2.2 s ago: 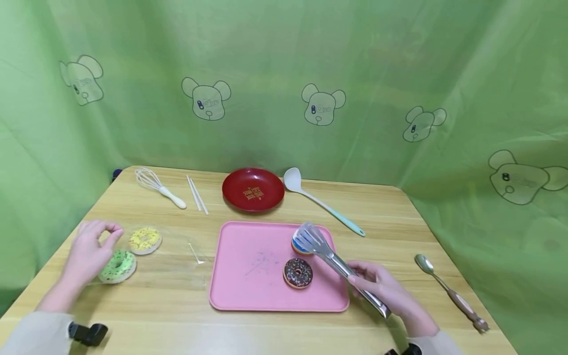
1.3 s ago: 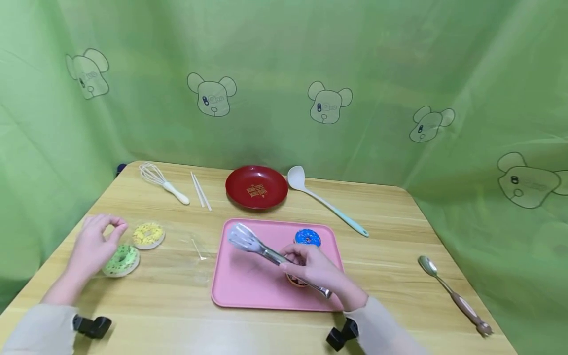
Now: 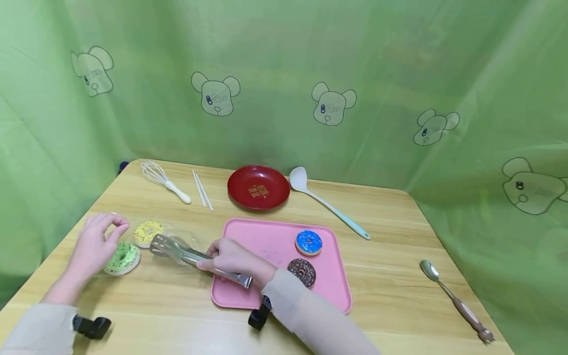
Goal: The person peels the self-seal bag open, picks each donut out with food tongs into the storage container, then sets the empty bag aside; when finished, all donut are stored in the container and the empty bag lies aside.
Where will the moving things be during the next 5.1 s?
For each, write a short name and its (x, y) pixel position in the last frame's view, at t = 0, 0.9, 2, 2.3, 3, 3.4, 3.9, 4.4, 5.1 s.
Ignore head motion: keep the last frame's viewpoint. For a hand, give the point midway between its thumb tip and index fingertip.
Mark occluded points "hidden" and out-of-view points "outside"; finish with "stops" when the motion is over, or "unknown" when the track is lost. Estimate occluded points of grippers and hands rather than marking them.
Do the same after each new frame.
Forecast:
metal food tongs: (197, 260) (188, 255) (185, 255) (195, 256) (221, 264) (241, 271) (279, 275) (304, 269) (310, 269)
yellow sprinkled donut: (149, 233) (149, 233) (140, 233) (146, 232) (169, 239) (187, 243) (225, 241) (253, 234) (261, 240)
right hand: (218, 262) (205, 259) (200, 256) (209, 257) (236, 267) (255, 273) (292, 275) (314, 269) (320, 269)

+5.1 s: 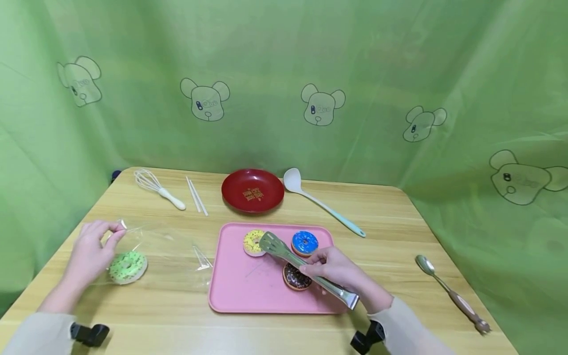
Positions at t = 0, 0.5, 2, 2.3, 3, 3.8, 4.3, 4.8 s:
metal food tongs: (306, 269) (310, 261) (217, 276) (194, 275) (179, 274) (180, 276) (208, 279) (239, 283)
green sprinkled donut: (128, 266) (128, 266) (128, 266) (128, 266) (121, 265) (119, 265) (145, 269) (175, 268)
right hand: (316, 268) (320, 260) (234, 278) (213, 275) (195, 275) (196, 276) (224, 281) (254, 283)

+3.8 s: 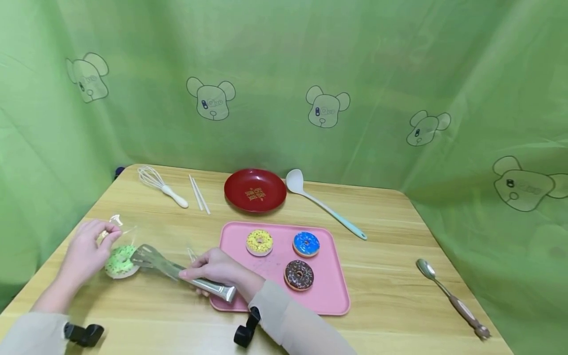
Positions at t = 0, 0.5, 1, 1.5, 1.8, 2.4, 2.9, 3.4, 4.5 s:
metal food tongs: (182, 273) (210, 277) (241, 282) (282, 289) (295, 293) (301, 297) (310, 292) (342, 281) (393, 281)
green sprinkled donut: (122, 261) (148, 265) (178, 265) (218, 264) (235, 266) (241, 271) stops
left hand: (137, 232) (138, 230) (140, 230) (140, 230) (141, 230) (141, 230) (141, 229) (149, 235) (148, 235)
right hand: (199, 274) (226, 279) (256, 282) (295, 291) (308, 293) (313, 298) (321, 292) (353, 279) (403, 277)

